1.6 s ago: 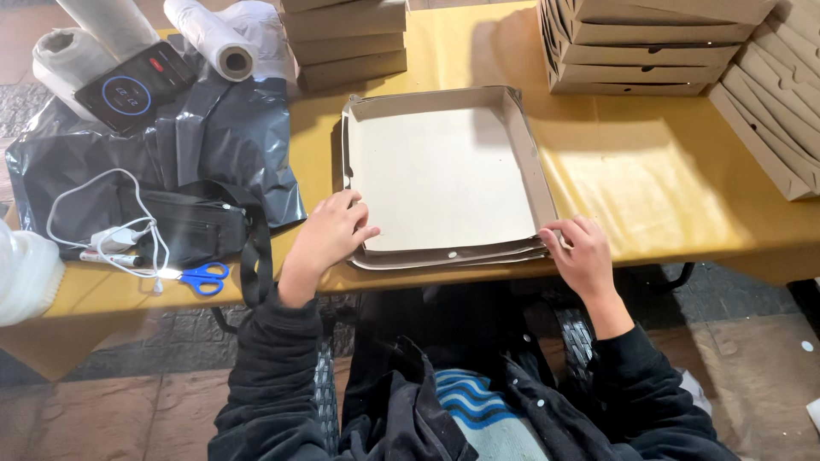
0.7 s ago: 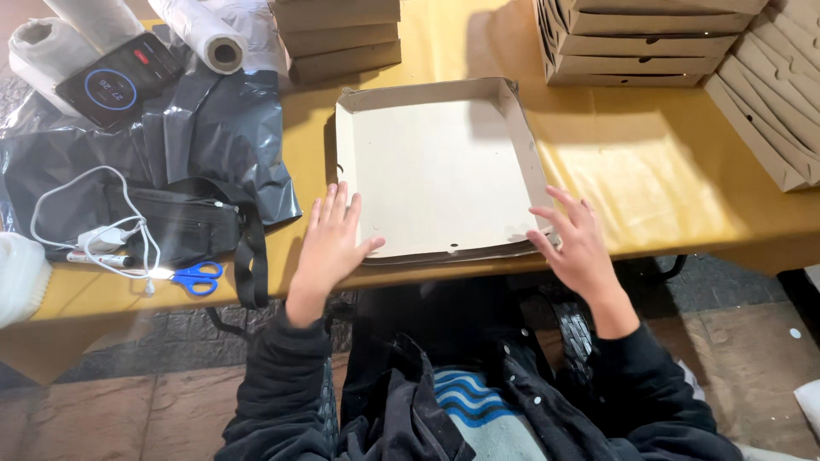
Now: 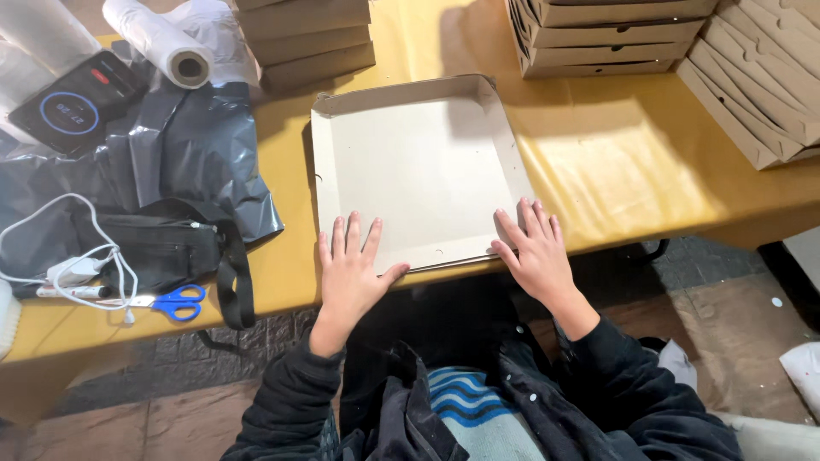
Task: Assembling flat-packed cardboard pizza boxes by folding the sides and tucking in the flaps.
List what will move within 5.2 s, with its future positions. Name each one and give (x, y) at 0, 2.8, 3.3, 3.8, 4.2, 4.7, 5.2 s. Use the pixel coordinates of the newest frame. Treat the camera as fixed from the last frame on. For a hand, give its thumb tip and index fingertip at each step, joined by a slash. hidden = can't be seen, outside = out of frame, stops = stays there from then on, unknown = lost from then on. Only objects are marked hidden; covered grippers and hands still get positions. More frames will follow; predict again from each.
cardboard pizza box tray: (416, 173) (421, 174) (417, 178) (423, 170) (423, 188) (400, 248) hidden
cardboard pizza box tray with grease spots: hidden hidden hidden hidden (488, 26) (406, 153) (412, 171)
left hand: (410, 268)/(378, 224) (551, 226)/(551, 212) (547, 229)/(549, 214) (543, 224)/(545, 221) (510, 242)/(516, 240) (514, 279)/(516, 272) (507, 237)/(515, 218)

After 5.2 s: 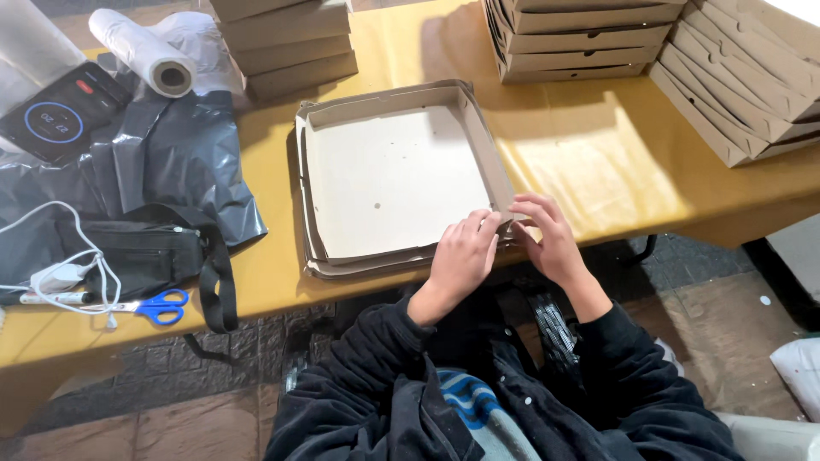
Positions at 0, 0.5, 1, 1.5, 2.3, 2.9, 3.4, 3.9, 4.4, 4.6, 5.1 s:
cardboard pizza box tray with grease spots: (400, 173) (400, 172) (397, 171) (392, 176) (397, 175) (399, 175) (398, 181) (413, 192) (410, 172) (412, 177) (406, 188)
left hand: (494, 237)/(501, 217) (497, 220)/(500, 204) (454, 225)/(455, 209) (309, 235)/(323, 237) (332, 236)/(323, 237) (332, 236)/(326, 235) (317, 219)/(320, 217) (284, 216)/(301, 218) (321, 247)/(330, 258) (353, 265)/(356, 276) (427, 301)/(426, 297)
right hand: (511, 225)/(506, 210) (508, 214)/(511, 200) (507, 206)/(498, 194) (361, 254)/(358, 239) (336, 258)/(337, 251) (337, 260)/(335, 252) (357, 276)/(351, 278) (459, 292)/(453, 292) (526, 211)/(519, 201) (535, 195)/(521, 179) (541, 173)/(540, 162)

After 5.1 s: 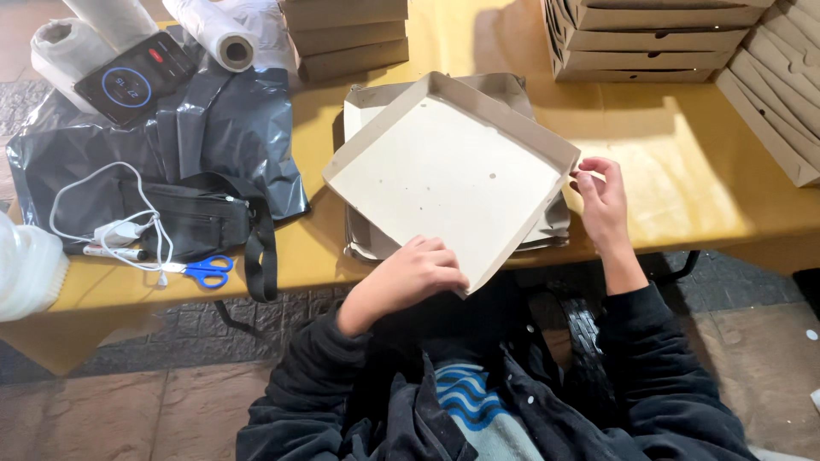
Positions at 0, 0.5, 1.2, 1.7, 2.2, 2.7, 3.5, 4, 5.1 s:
cardboard pizza box tray with grease spots: (448, 177) (449, 141) (465, 136) (456, 139) (444, 140) (439, 139) (459, 168) (458, 168) (448, 165)
left hand: (461, 289)/(460, 286) (525, 235)/(524, 229) (542, 210)/(543, 203) (461, 202)/(462, 191) (354, 207)/(358, 213) (364, 211)/(359, 212) (369, 202)/(372, 205) (390, 205)/(378, 192) (418, 238)/(390, 208)
right hand: (588, 173)/(588, 162) (544, 202)/(552, 172) (554, 214)/(554, 190) (563, 212)/(547, 181) (563, 205)/(543, 171) (487, 216)/(476, 200) (472, 251)/(456, 251) (468, 251)/(449, 247) (503, 234)/(508, 206)

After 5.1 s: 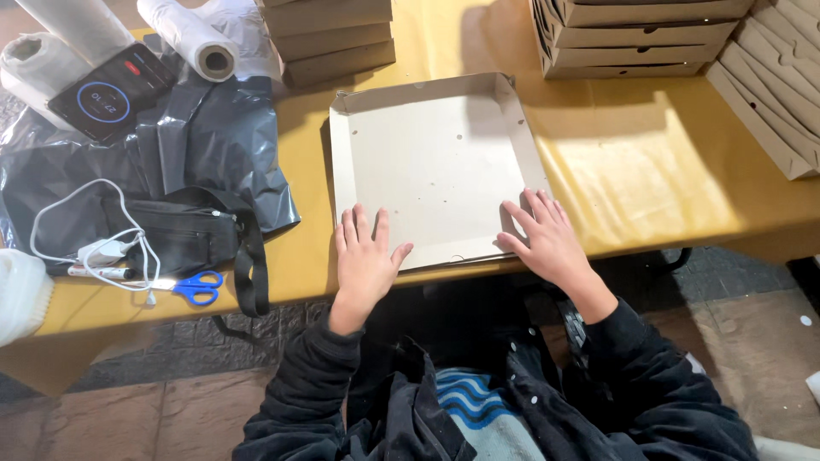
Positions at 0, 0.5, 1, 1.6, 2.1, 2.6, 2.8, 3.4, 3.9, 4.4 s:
cardboard pizza box tray with grease spots: (438, 172) (436, 169) (439, 170) (443, 171) (446, 169) (443, 170) (443, 172) (456, 175) stops
left hand: (412, 245)/(382, 214) (392, 229)/(379, 203) (377, 136)/(380, 128) (385, 123)/(377, 102) (398, 148)/(388, 130) (422, 250)/(414, 219) (421, 246)/(414, 217) (502, 259)/(505, 233) (600, 219)/(600, 207) (571, 182)/(569, 173)
right hand: (497, 237)/(502, 208) (507, 216)/(509, 197) (488, 134)/(475, 137) (502, 84)/(498, 73) (509, 103)/(509, 87) (505, 233)/(503, 202) (507, 235)/(505, 206) (465, 288)/(444, 269) (475, 288)/(451, 281) (574, 171)/(567, 154)

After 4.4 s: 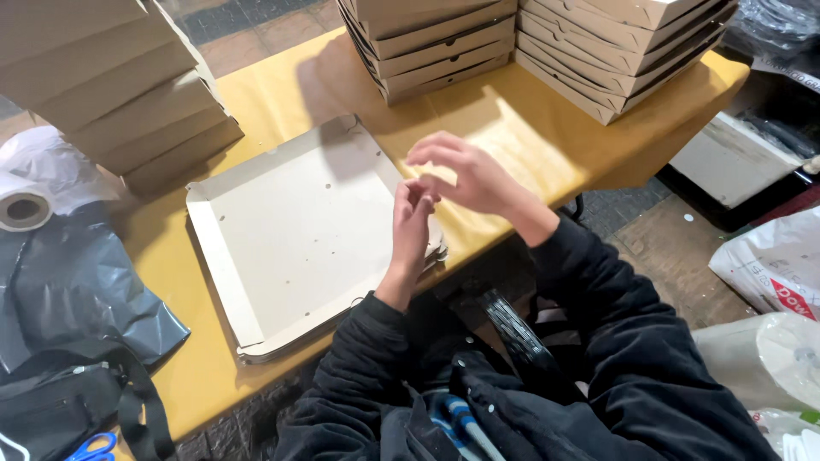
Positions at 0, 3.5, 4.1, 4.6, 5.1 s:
plain cardboard pizza box tray: hidden (376, 0) (293, 147) (330, 209) (324, 214)
left hand: (429, 194)/(425, 186) (272, 239)/(234, 212) (242, 301)/(156, 288) (282, 318)/(270, 318) (254, 318)/(270, 313)
right hand: (417, 189)/(404, 177) (367, 5)/(380, 13) (407, 210)/(404, 197) (419, 230)/(419, 227) (428, 232)/(424, 224)

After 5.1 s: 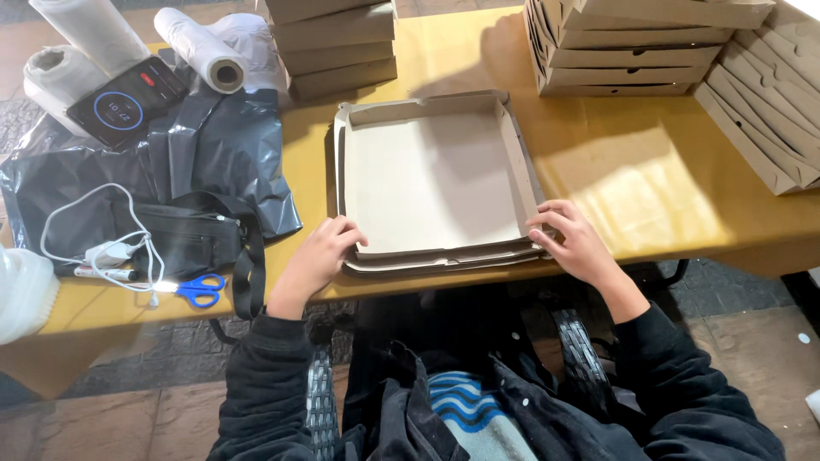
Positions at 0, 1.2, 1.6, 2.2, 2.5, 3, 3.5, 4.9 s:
left hand: (349, 245)/(363, 246) (373, 253)/(376, 235) (496, 246)/(499, 230) (520, 233)/(526, 220) (498, 247)/(500, 237) (486, 258)/(495, 256) (394, 260)/(398, 261) (525, 239)/(532, 225)
right hand: (531, 233)/(530, 225) (531, 235)/(543, 230) (534, 234)/(543, 229) (533, 231)/(542, 224) (547, 225)/(543, 222) (559, 205)/(545, 200) (546, 222)/(544, 214) (537, 229)/(544, 210)

